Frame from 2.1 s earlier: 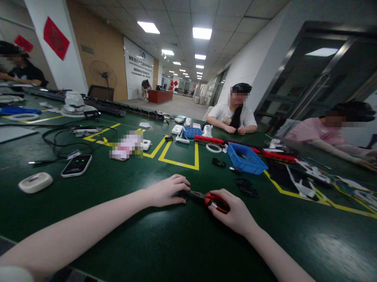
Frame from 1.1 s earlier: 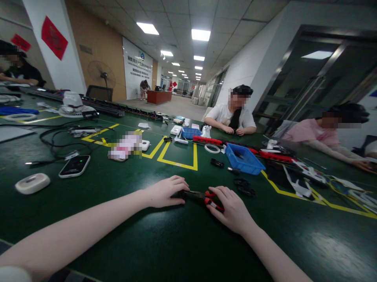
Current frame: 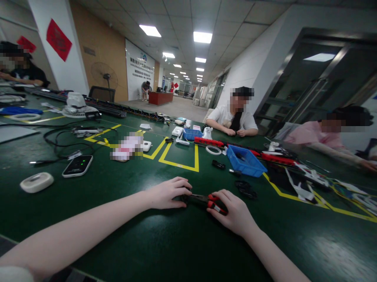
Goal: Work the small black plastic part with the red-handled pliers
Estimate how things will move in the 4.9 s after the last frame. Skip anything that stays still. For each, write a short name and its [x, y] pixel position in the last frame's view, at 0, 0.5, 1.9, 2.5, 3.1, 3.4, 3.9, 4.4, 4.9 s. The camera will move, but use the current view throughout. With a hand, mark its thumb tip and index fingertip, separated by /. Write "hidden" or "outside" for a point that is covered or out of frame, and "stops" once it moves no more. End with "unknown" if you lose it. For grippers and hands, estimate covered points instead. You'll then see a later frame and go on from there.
right hand: [210, 208]/[211, 196] [211, 207]/[211, 195] [214, 205]/[214, 190] [211, 203]/[211, 188] stops

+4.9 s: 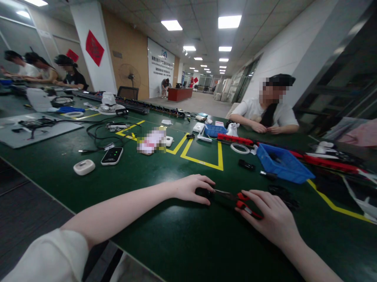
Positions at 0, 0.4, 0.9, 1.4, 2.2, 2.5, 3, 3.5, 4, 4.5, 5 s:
left hand: [209, 206]/[216, 195] [209, 206]/[216, 195] [208, 207]/[216, 195] [208, 207]/[216, 196] [208, 207]/[215, 196] [209, 207]/[215, 196] [209, 207]/[215, 196] [209, 207]/[216, 196] [208, 206]/[216, 196] [208, 205]/[214, 195] [206, 198]/[217, 194]

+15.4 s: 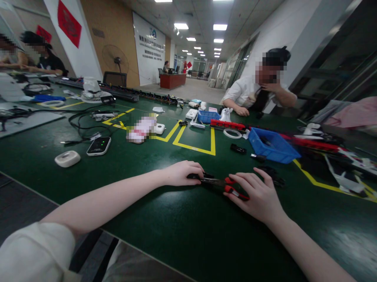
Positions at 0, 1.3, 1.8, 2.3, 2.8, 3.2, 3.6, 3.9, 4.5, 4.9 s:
red-handled needle-nose pliers: [226, 185] [242, 186] [240, 188] [237, 189] [234, 190] [236, 186] stops
small black plastic part: [200, 177] [213, 178] [208, 178] [204, 177] [210, 176] [209, 175] stops
left hand: [200, 184]/[202, 181] [212, 179]/[213, 180] [211, 181]/[209, 182] [210, 185]/[209, 185] [208, 180]/[212, 180] [210, 178]/[213, 177] stops
right hand: [230, 191]/[230, 177] [243, 195]/[244, 177] unknown

